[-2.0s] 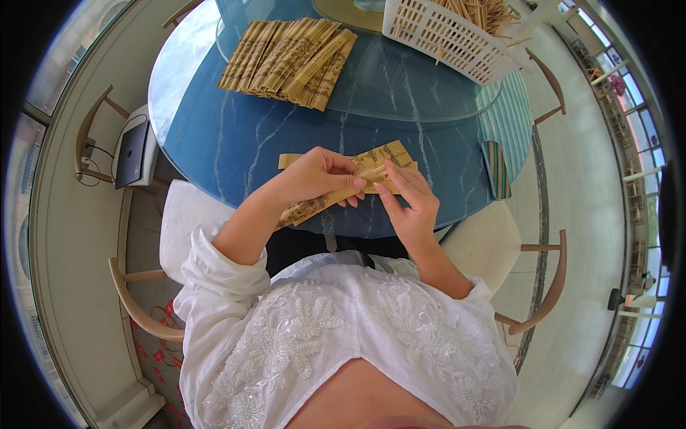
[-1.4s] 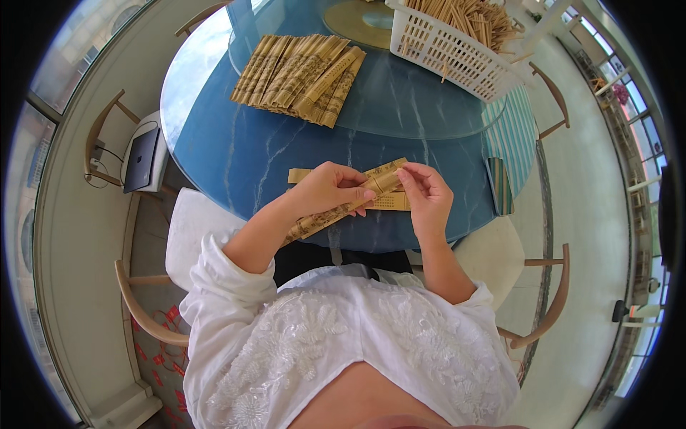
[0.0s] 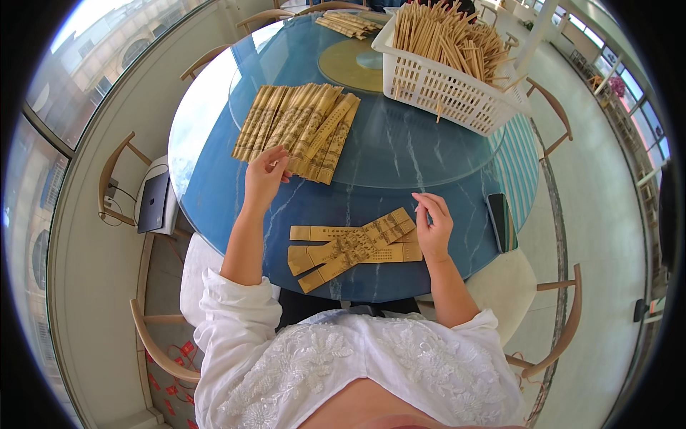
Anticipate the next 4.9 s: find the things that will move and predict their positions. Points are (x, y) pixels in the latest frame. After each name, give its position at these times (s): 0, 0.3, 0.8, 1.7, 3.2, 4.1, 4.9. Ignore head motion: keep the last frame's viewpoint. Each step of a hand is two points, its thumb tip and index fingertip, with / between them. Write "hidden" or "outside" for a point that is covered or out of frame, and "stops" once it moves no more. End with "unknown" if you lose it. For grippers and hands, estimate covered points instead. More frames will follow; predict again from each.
printed tan paper chopstick sleeve: (347, 248) (347, 248) (347, 248) (347, 248) hidden (356, 238) (345, 215)
pair of wooden chopsticks: hidden hidden hidden (470, 56) (378, 267) (413, 231) (408, 229)
left hand: (287, 155)/(282, 145) (308, 173)/(305, 155) (304, 179)/(305, 166) (295, 177)/(297, 170) (372, 272)/(379, 254) (365, 247)/(367, 230) (292, 245)/(292, 238)
right hand: (422, 205)/(416, 194) (426, 191)/(421, 180) (462, 65)/(466, 65) (471, 68)/(478, 70) (370, 280)/(367, 267) (425, 256)/(422, 236) (425, 251)/(422, 231)

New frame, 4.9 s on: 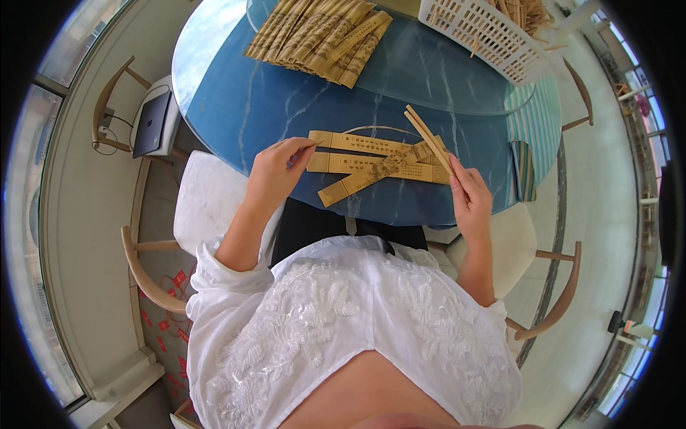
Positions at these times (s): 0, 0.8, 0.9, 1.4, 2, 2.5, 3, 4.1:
printed tan paper chopstick sleeve: (367, 128) (356, 136) (356, 135) (347, 140) (353, 152) (349, 150) (346, 151) (329, 146)
pair of wooden chopsticks: (437, 149) (390, 135) (391, 134) (401, 128) (416, 114) (416, 112) (417, 111) (450, 168)
left hand: (308, 151)/(308, 143) (386, 194)/(391, 187) (390, 196)/(398, 186) (390, 193)/(405, 176) (390, 171)/(402, 152) (392, 168)/(401, 158) (394, 165)/(395, 157) (384, 147)/(380, 139)
right hand: (452, 176)/(452, 154) (387, 192)/(396, 143) (389, 192)/(400, 141) (398, 182)/(409, 136) (407, 169)/(420, 122) (408, 167)/(421, 121) (408, 161)/(423, 117) (469, 187)/(462, 163)

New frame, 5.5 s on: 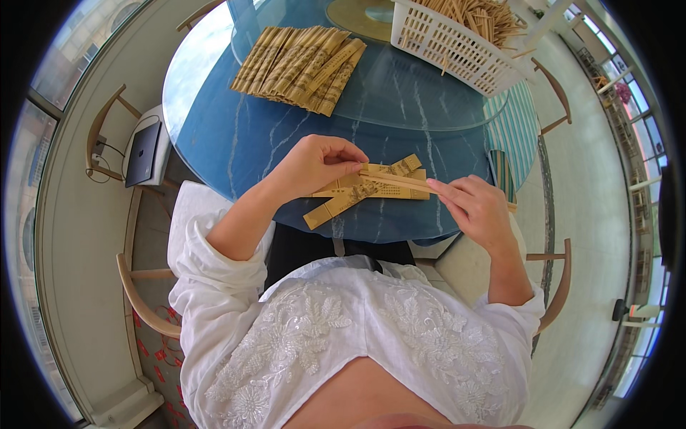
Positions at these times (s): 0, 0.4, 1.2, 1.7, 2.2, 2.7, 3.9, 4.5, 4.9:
printed tan paper chopstick sleeve: (311, 184) (310, 187) (303, 196) (308, 194) (311, 196) (316, 191) (334, 204) (338, 204) (375, 173)
pair of wooden chopsticks: (429, 187) (428, 187) (432, 185) (423, 176) (411, 175) (406, 160) hidden hidden hidden
left hand: (358, 167)/(363, 162) (358, 168)/(363, 165) (358, 185)/(366, 166) (362, 185)/(371, 163) (354, 191)/(356, 186) (343, 180)/(345, 180) (378, 170)/(381, 171) (382, 167)/(387, 166) (357, 185)/(362, 187)
right hand: (445, 197)/(432, 182) (442, 198)/(427, 182) (445, 194)/(427, 178) (430, 185)/(411, 171) (414, 183)/(397, 168) (476, 142)/(475, 126) (389, 170)/(394, 149) (392, 164)/(396, 148) (438, 138)/(446, 124)

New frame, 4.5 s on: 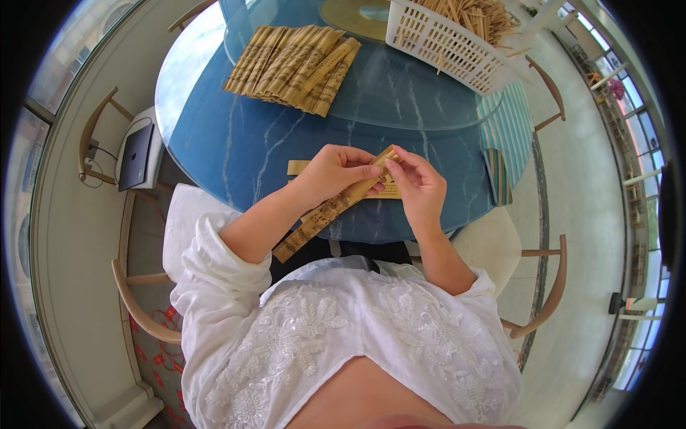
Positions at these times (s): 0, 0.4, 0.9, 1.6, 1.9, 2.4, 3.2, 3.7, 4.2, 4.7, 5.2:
printed tan paper chopstick sleeve: (334, 206) (372, 175) (387, 135) (298, 62) (298, 62) (298, 62) hidden hidden hidden hidden hidden
pair of wooden chopsticks: hidden hidden hidden hidden hidden hidden (387, 139) (373, 155) (398, 148) (381, 206) (381, 195)
left hand: (379, 168)/(383, 167) (354, 187)/(359, 188) (309, 174)/(318, 178) (266, 98)/(271, 117) (260, 103)/(265, 127) (259, 112)/(259, 133) (331, 121)/(339, 98) (393, 139)/(403, 129) (368, 117)/(387, 116) (366, 135)/(371, 141) (354, 120)/(364, 126)
right hand: (388, 165)/(392, 149) (435, 138)/(442, 124) (462, 115)/(471, 99) (465, 78)/(465, 61) (464, 23)/(467, 22) (458, 27)/(465, 35) (380, 139)/(378, 124) (372, 156)/(372, 142) (400, 162)/(399, 140) (381, 197)/(367, 190) (376, 179)/(366, 173)

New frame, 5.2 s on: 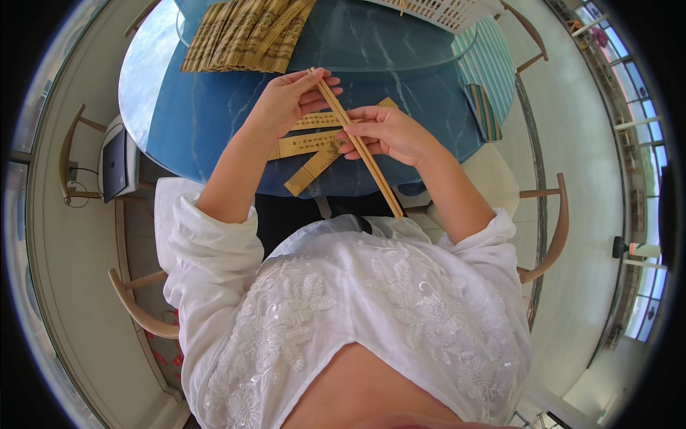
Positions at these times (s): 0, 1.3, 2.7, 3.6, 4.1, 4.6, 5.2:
printed tan paper chopstick sleeve: (337, 146) (347, 138) (309, 131) (349, 151) (326, 156) (285, 153) (289, 152)
pair of wooden chopsticks: (357, 142) (417, 115) (377, 138) (332, 151) (308, 165) (355, 138) (366, 123)
left hand: (316, 69)/(328, 73) (307, 182)/(306, 159) (290, 192)/(288, 144) (315, 207)/(318, 209) (307, 197)/(316, 199) (324, 177)/(318, 168) (346, 158)/(353, 142)
right hand: (348, 125)/(338, 121) (425, 130)/(426, 111) (385, 151)/(382, 130) (345, 165)/(331, 157) (329, 172)/(313, 165) (361, 160)/(351, 139) (364, 149)/(355, 134)

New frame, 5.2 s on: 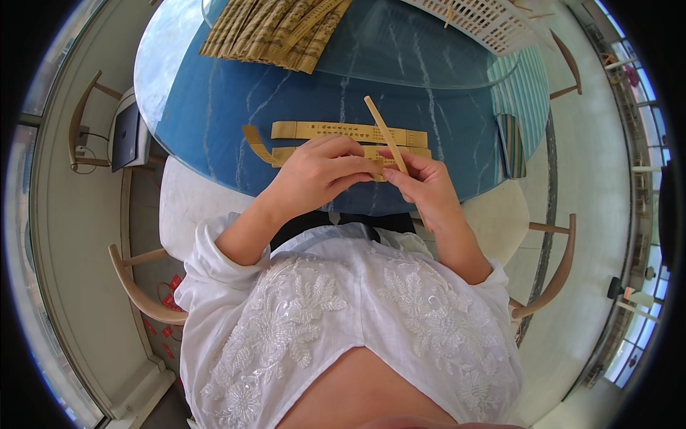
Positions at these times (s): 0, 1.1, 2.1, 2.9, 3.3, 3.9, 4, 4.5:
printed tan paper chopstick sleeve: (305, 162) (297, 166) (288, 167) (298, 175) (303, 155) (298, 143) (300, 145) (235, 110)
pair of wooden chopsticks: (391, 145) (445, 177) (442, 166) (444, 167) (427, 157) (370, 178) (363, 177) (331, 173)
left hand: (364, 182)/(374, 168) (365, 158)/(364, 154) (371, 151)/(375, 141) (368, 169)/(380, 140) (364, 146)/(367, 116) (328, 165)/(336, 175) (336, 171)/(342, 176) (265, 137)/(284, 129)
right hand: (385, 174)/(378, 155) (430, 180)/(429, 158) (425, 173)/(421, 158) (428, 173)/(423, 161) (407, 162)/(401, 146) (380, 188)/(376, 145) (376, 186)/(371, 143) (381, 220)/(365, 215)

